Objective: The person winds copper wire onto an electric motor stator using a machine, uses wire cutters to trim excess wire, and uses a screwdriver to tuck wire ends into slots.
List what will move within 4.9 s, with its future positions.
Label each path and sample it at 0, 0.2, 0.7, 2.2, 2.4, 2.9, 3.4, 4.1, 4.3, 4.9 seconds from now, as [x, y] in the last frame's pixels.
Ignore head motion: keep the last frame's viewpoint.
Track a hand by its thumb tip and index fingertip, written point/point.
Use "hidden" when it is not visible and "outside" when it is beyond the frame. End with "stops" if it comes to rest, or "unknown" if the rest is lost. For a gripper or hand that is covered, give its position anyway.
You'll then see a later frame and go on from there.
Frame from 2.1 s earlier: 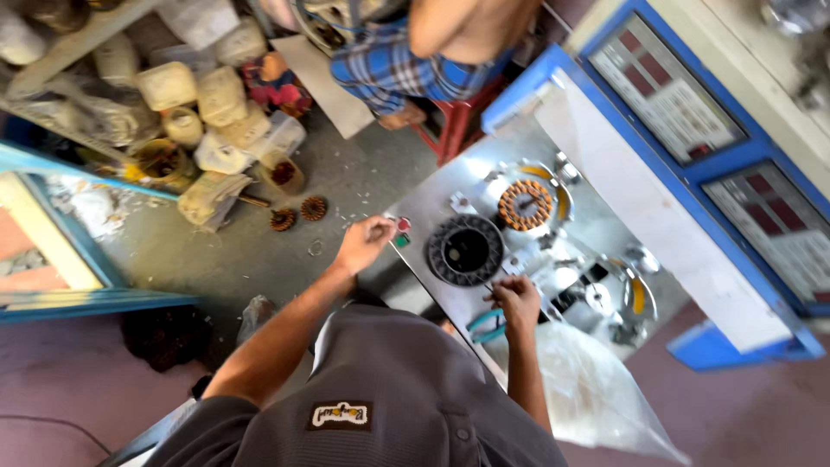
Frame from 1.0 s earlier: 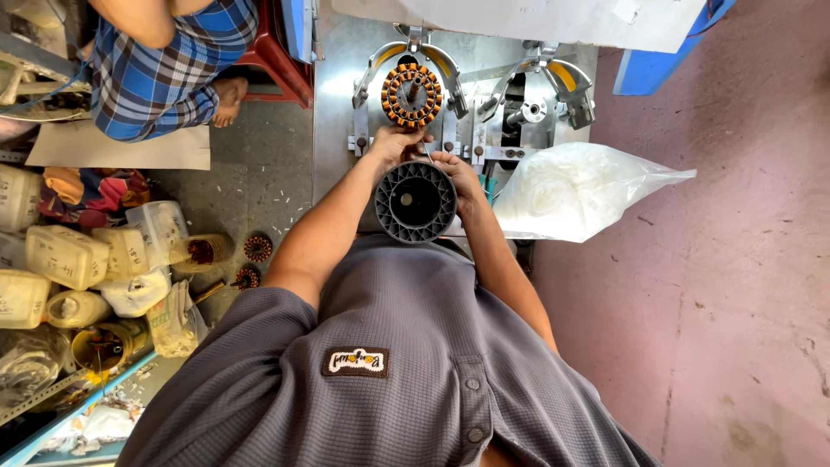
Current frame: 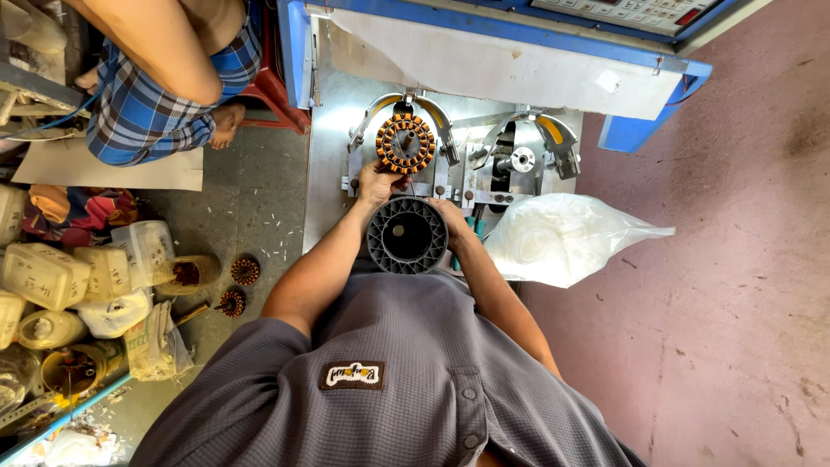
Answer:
copper-wound motor stator with shaft: [405, 144] [405, 144] [405, 144] [408, 149] [411, 148] [429, 135] [420, 226] [413, 216] [418, 213] [374, 216]
left hand: [413, 160]/[411, 150] [412, 159]/[409, 146] [403, 177]/[400, 152] [397, 196]/[392, 195] [397, 195]/[394, 193] [393, 192]/[385, 179] [392, 181]/[405, 185] [423, 233]/[411, 202] [416, 231]/[414, 201] [362, 215]/[374, 192]
right hand: [422, 202]/[415, 205] [423, 202]/[411, 205] [416, 196]/[406, 204] [405, 134]/[415, 133] [408, 135]/[418, 137] [446, 120]/[455, 126] [425, 217]/[437, 226] [474, 211]/[478, 215] [453, 232]/[460, 228] [448, 221]/[449, 227]

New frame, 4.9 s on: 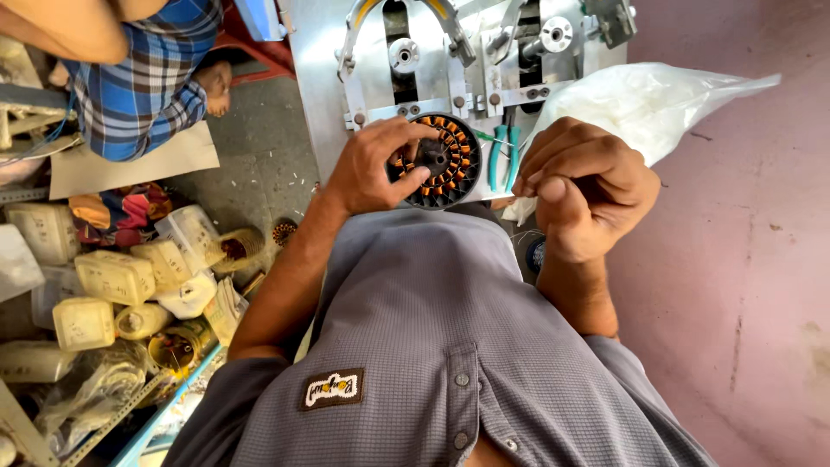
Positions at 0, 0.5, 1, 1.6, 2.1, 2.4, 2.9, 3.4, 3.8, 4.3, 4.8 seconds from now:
copper-wound motor stator with shaft: [434, 160] [442, 147] [442, 143] [447, 143] [465, 139] [444, 147] [442, 160] stops
left hand: [424, 167]/[431, 136] [460, 156]/[453, 149] [457, 145]/[448, 136] [421, 148]/[419, 146] [282, 142]/[282, 144] [164, 191]/[101, 200] [418, 158]/[415, 117] [417, 155]/[415, 122] [421, 146]/[421, 105] [424, 148]/[431, 108] [420, 147]/[432, 99]
right hand: [550, 174]/[548, 177] [595, 310]/[584, 293] [422, 368]/[412, 355] [478, 202]/[478, 77] [449, 196]/[461, 95] [438, 191]/[437, 114] [429, 197]/[436, 124] [430, 205]/[435, 115] [434, 192]/[441, 110] [436, 178]/[440, 111] [436, 170]/[440, 113]

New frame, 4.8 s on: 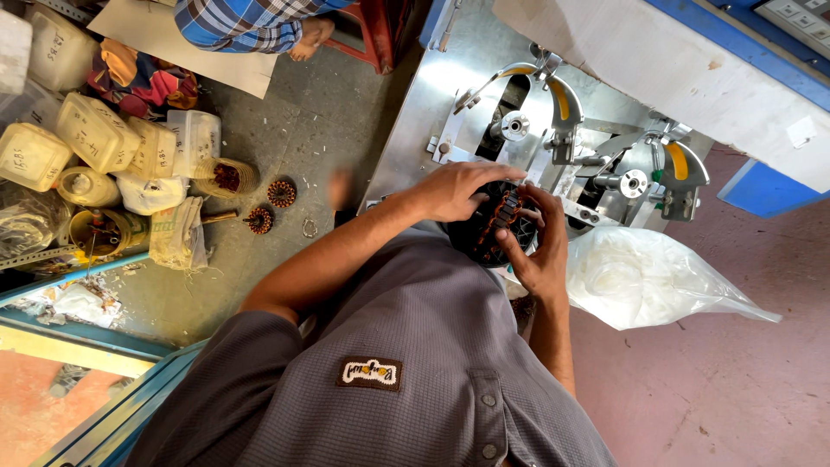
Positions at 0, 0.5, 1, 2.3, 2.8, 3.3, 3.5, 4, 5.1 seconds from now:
copper-wound motor stator with shaft: [502, 218] [503, 220] [514, 216] [540, 201] [535, 197] [531, 206] [531, 212] [531, 212] [530, 198]
left hand: [484, 200]/[522, 171] [486, 197]/[494, 190] [399, 160]/[400, 158] [511, 180]/[510, 180] [508, 178]/[511, 178] [501, 177]/[501, 181] [499, 180]/[499, 183] [563, 199]/[562, 191] [536, 214]/[534, 210]
right hand: [497, 229]/[527, 187] [501, 228]/[530, 188] [503, 219]/[514, 198] [503, 233]/[505, 226] [549, 222]/[560, 224] [536, 227]/[545, 226] [538, 231]/[543, 229] [568, 237]/[579, 234] [593, 232]/[605, 235]

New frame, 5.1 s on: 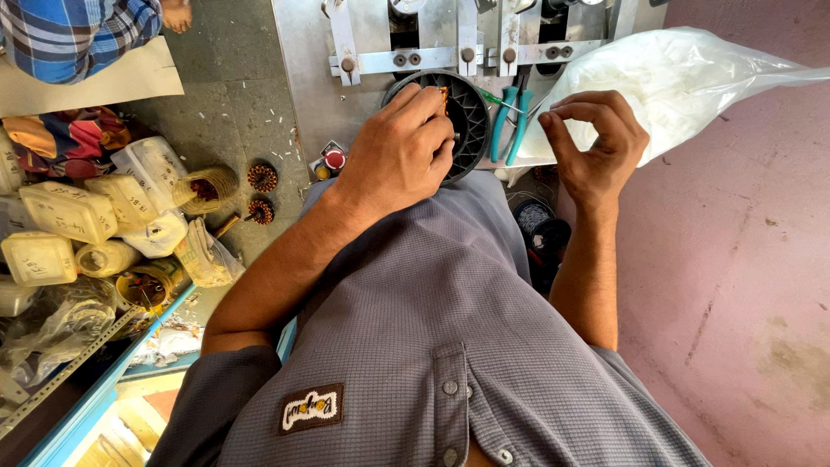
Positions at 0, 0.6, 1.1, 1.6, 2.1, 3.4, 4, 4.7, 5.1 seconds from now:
copper-wound motor stator with shaft: [432, 127] [442, 137] [443, 142] [442, 140] [433, 132] [429, 135] [427, 133] [429, 135] [433, 138]
left hand: [450, 140]/[444, 138] [484, 125]/[479, 117] [526, 63]/[530, 64] [466, 161]/[473, 109] [445, 146]/[439, 142] [436, 151]/[432, 142] [438, 150]/[432, 145] [441, 152]/[436, 145] [444, 155]/[438, 148]
right hand: [537, 115]/[551, 114] [646, 164]/[654, 167] [489, 139]/[501, 127] [490, 133]/[517, 124] [504, 135]/[532, 133] [459, 148]/[465, 145] [454, 166]/[459, 157] [451, 166]/[458, 160] [460, 169]/[463, 161]

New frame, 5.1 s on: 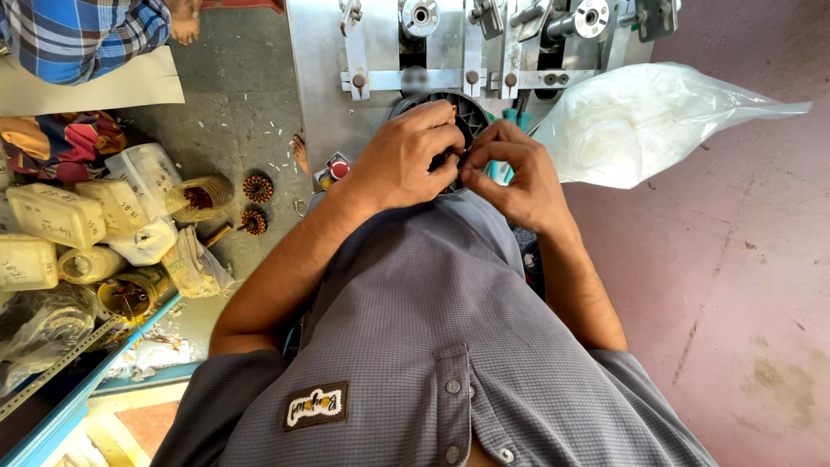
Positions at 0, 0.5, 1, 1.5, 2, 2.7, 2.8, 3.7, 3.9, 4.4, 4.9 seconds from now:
left hand: [453, 160]/[448, 153] [456, 161]/[452, 154] [456, 159]/[452, 154] [454, 162]/[446, 157] [446, 156]/[438, 156] [461, 139]/[457, 133] [460, 135]/[458, 128] [468, 142]/[456, 131] [455, 134]/[448, 126] [420, 122]/[421, 117] [422, 147]/[418, 146]
right hand: [468, 173]/[471, 167] [475, 152]/[481, 150] [465, 177]/[469, 169] [484, 165]/[489, 158] [486, 153]/[492, 151] [468, 161]/[471, 156] [466, 164]/[467, 158] [474, 131]/[481, 125] [452, 158]/[470, 134] [457, 153]/[464, 153] [456, 152]/[467, 152]

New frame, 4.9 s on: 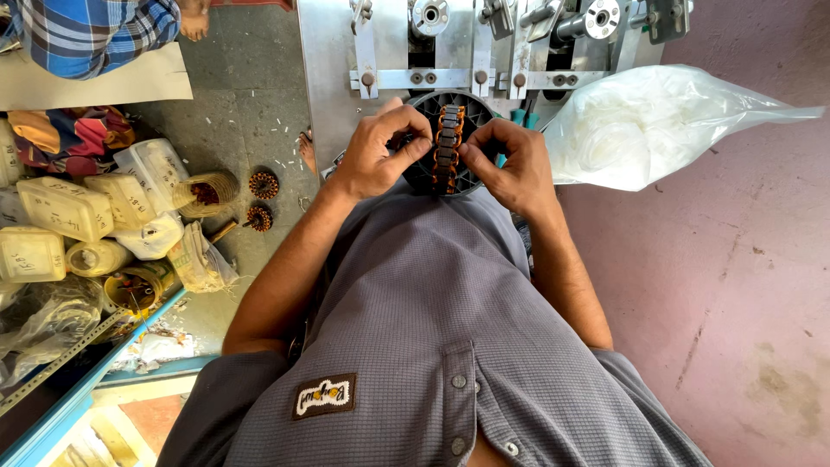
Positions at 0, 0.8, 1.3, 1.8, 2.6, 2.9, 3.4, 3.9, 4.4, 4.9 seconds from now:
left hand: [429, 143]/[425, 143] [400, 147]/[396, 132] [429, 165]/[422, 149] [366, 175]/[363, 180] [412, 150]/[410, 153] [414, 145]/[416, 145] [408, 137]/[407, 140] [442, 147]/[436, 148] [476, 143]/[467, 140] [478, 142]/[467, 138]
right hand: [463, 149]/[474, 149] [432, 190]/[461, 138] [441, 171]/[492, 137] [440, 170]/[491, 103] [422, 204]/[417, 199] [474, 150]/[479, 145] [474, 154]/[475, 150] [507, 144]/[515, 141] [528, 163]/[549, 140] [528, 158]/[539, 147]

